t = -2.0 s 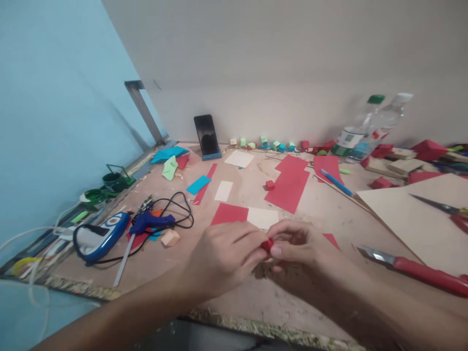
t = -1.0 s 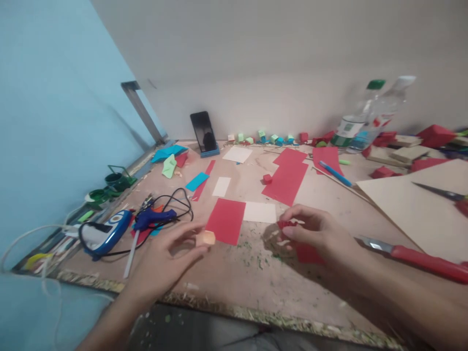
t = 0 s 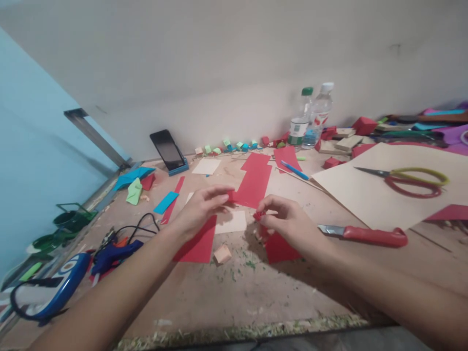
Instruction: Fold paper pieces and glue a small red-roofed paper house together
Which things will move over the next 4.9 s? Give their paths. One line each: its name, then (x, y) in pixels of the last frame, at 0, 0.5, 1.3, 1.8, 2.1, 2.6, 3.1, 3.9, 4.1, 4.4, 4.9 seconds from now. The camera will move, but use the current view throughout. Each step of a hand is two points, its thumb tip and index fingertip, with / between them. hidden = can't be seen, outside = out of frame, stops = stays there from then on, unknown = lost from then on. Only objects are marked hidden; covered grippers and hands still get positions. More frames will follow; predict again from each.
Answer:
small red paper box: (232, 196) (226, 220) (231, 229) (227, 227) (221, 229) stops
red zigzag-folded paper strip: (258, 215) (243, 223) (246, 224) (240, 229) (241, 229) (240, 231) (238, 232) (237, 238) (238, 239) (200, 268) (141, 235)
blue hot glue gun: (111, 254) (111, 254) (111, 254) (111, 254) (111, 254) (111, 254) (112, 258) (119, 256) (114, 253) (106, 231) (99, 224)
left hand: (231, 195)/(235, 190) (226, 226)/(226, 207) (228, 233)/(241, 225) (225, 232)/(229, 227) (179, 240)/(184, 239) (111, 235)/(118, 232) (78, 315)/(96, 308) (121, 277)/(111, 300) (101, 272)/(100, 290) (96, 259)/(103, 260) (94, 283)/(96, 259)
right hand: (256, 220)/(259, 215) (248, 228)/(244, 231) (241, 226)/(247, 231) (233, 231)/(244, 236) (235, 229)/(245, 235) (237, 232)/(243, 236) (235, 233)/(242, 238) (233, 240)/(242, 244) (234, 240)/(242, 245) (193, 271)/(203, 274) (132, 230)/(139, 229)

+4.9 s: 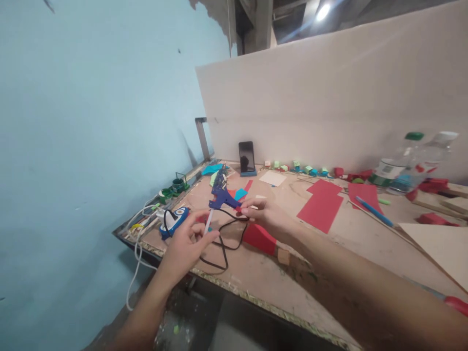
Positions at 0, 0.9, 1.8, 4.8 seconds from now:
red zigzag-folded paper strip: (239, 213) (236, 216) (234, 226) (303, 228)
blue hot glue gun: (222, 195) (221, 186) (219, 195) (227, 226)
left hand: (218, 228)/(211, 215) (225, 187)/(230, 186) (234, 200)/(236, 198) (238, 237)/(231, 235)
right hand: (238, 207)/(237, 208) (237, 215)/(240, 216) (233, 226)/(234, 227) (306, 231)/(306, 231)

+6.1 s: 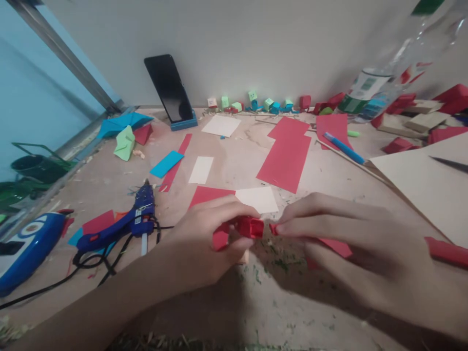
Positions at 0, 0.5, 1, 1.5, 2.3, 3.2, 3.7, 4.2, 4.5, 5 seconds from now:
small red paper box: (253, 228) (267, 237) (272, 238) (276, 239) (282, 240) (283, 231) (272, 232) (286, 224) (289, 226) (281, 238)
red zigzag-folded paper strip: (273, 228) (264, 236) (264, 240) (271, 241) hidden (263, 241) (257, 247) (283, 237) (283, 241) (251, 288)
left hand: (247, 235)/(260, 226) (261, 248)/(269, 231) (263, 249)/(271, 228) unknown
right hand: (301, 237)/(281, 244) (282, 258)/(271, 255) (282, 246)/(275, 257) (279, 246)/(277, 256) (277, 260)/(281, 268) (266, 250)/(280, 273) (261, 261)/(269, 273) (272, 235)/(271, 249) (267, 257)/(271, 271) (297, 232)/(304, 252)

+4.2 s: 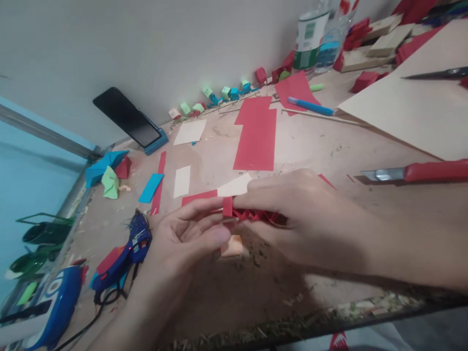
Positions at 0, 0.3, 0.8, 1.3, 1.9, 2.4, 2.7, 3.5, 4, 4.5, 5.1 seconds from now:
small red paper box: (229, 207) (221, 209) (218, 226) (242, 233) (241, 230) (222, 213) (227, 216) (226, 220) (235, 226) hidden hidden
red zigzag-folded paper strip: (256, 216) (250, 221) (221, 275) (260, 255) (260, 249) (245, 224) (239, 216) (248, 220) (244, 201) (251, 183) (250, 198)
left hand: (234, 224)/(228, 201) (225, 210)/(220, 196) (217, 224)/(218, 211) (239, 225)/(238, 222) (244, 226)/(248, 225) (221, 205)/(224, 197) (226, 210)/(233, 205) (226, 211)/(238, 216) (235, 219)/(244, 209) (198, 200)/(206, 195) (110, 252)/(116, 260)
right hand: (245, 218)/(247, 232) (238, 241)/(242, 253) (251, 209)/(260, 226) (258, 221)/(247, 239) (257, 216)/(240, 231) (243, 231)/(237, 212) (248, 223)/(242, 234) (244, 227)/(232, 227) (238, 215)/(232, 210) (245, 202)/(256, 189) (245, 201)/(250, 198)

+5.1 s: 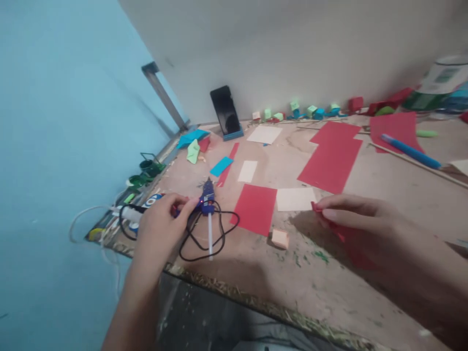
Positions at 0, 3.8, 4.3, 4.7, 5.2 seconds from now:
small red paper box: hidden (266, 184) (280, 170) (378, 191) (395, 229)
red zigzag-folded paper strip: (319, 210) (255, 171) (265, 158) (366, 157) (379, 203)
blue hot glue gun: (203, 202) (211, 183) (204, 188) (204, 207) (204, 207)
left hand: (194, 199)/(190, 206) (228, 187)/(225, 197) (215, 192)/(213, 192) unknown
right hand: (317, 210)/(314, 211) (254, 170)/(254, 171) (266, 156)/(263, 154) (370, 155)/(371, 152) (382, 209)/(387, 206)

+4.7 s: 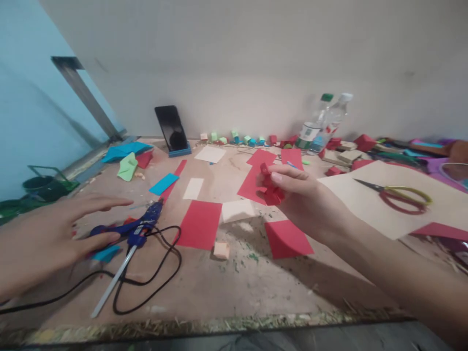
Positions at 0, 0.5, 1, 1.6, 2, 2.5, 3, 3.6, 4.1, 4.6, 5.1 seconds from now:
small beige paper box: (222, 251) (227, 243) (238, 248) (236, 243) (238, 246) (243, 244) (242, 241) (236, 242) (235, 241) (237, 234) (234, 229)
small red paper box: (273, 197) (281, 221) hidden hidden hidden hidden hidden hidden hidden hidden (248, 251)
red zigzag-folded paper strip: (265, 175) (274, 205) (260, 235) (251, 238) (248, 240) hidden hidden (260, 241) (261, 242) (252, 242) (242, 243)
right hand: (267, 174)/(267, 172) (275, 209)/(277, 206) (269, 238)/(260, 242) (258, 240)/(253, 247) (254, 243)/(251, 256) (258, 246)/(258, 261) (259, 245)/(261, 262) (267, 239)/(259, 246) (253, 263)/(253, 265) (254, 250)/(246, 248) (238, 259)/(233, 238)

